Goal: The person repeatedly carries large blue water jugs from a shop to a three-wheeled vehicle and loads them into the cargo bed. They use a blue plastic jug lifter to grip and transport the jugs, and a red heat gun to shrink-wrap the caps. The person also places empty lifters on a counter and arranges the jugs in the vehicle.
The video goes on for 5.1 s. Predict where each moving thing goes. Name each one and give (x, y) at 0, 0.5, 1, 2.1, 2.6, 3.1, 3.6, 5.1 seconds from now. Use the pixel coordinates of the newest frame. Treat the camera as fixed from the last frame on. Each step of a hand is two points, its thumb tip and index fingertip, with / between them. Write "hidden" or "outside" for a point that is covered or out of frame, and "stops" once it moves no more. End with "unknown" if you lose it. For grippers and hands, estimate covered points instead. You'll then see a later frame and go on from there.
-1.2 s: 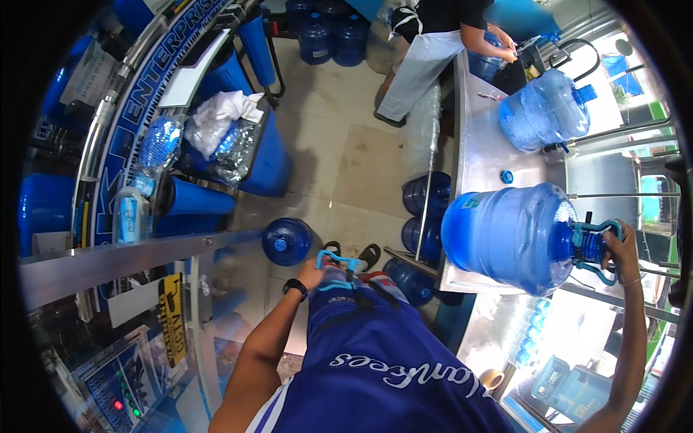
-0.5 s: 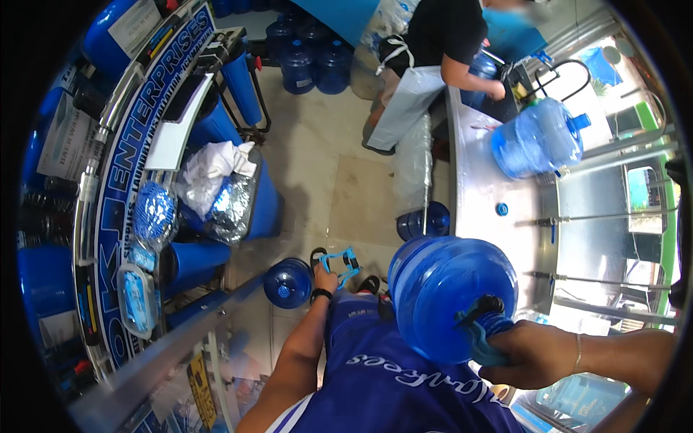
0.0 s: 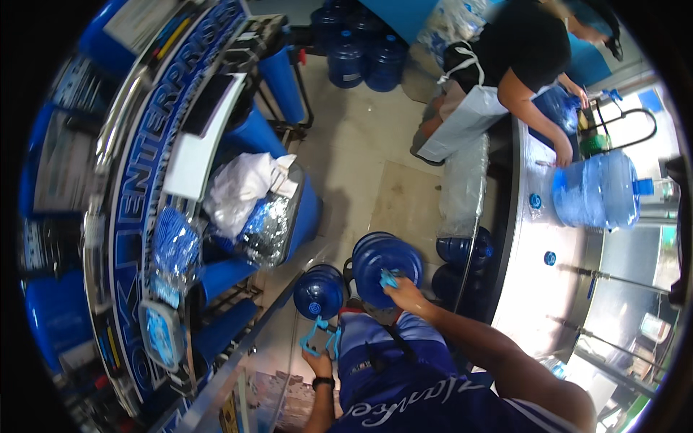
large blue water jug: (384, 268) (371, 243) (374, 225) (365, 222) (365, 222) (365, 222) (365, 222) (399, 330)
light blue plastic jug lifter: (390, 280) (369, 243) (371, 223) (370, 218) (370, 218) (370, 218) (370, 218) (401, 343)
light blue plastic jug lifter: (322, 339) (366, 332) (368, 328) (367, 317) (361, 313) (364, 310) (366, 311) (335, 327)
left hand: (324, 349)/(309, 340) (359, 349)/(352, 325) (362, 346)/(356, 321) (361, 333)/(353, 308) (354, 329)/(349, 305) (358, 326)/(353, 301) (358, 326)/(356, 301) (326, 334)/(331, 316)
right hand: (387, 289)/(389, 289) (362, 257)/(368, 255) (359, 231)/(361, 233) (447, 256)/(454, 251) (445, 246)/(453, 238) (416, 276)/(421, 275) (347, 225)/(355, 221) (392, 336)/(389, 340)

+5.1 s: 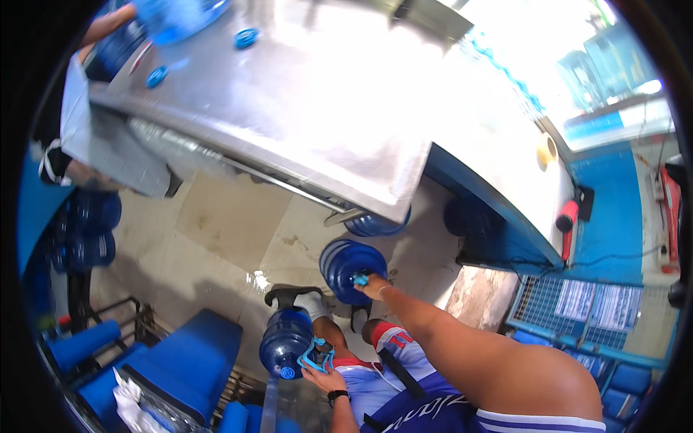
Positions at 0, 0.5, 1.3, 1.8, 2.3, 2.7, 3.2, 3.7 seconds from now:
large blue water jug: (353, 268) (394, 262) (395, 262) (395, 262) (395, 262) (395, 262) (395, 262) (394, 279)
light blue plastic jug lifter: (361, 281) (411, 268) (408, 269) (408, 269) (408, 269) (406, 265) (410, 272) (407, 288)
light blue plastic jug lifter: (317, 356) (311, 354) (335, 320) (417, 273) (411, 213) (427, 211) (430, 207) (432, 204)
left hand: (325, 368)/(299, 361) (316, 367)/(293, 354) (318, 331)/(320, 316) (389, 258)/(406, 247) (389, 200)/(401, 195) (399, 199)/(417, 195) (402, 200)/(420, 197) (413, 201)/(421, 195)
right hand: (353, 285)/(362, 285) (402, 271)/(414, 270) (445, 318)/(447, 310) (425, 331)/(425, 326) (414, 298)/(415, 300) (407, 259)/(399, 266) (406, 261)/(405, 270) (396, 300)/(397, 300)

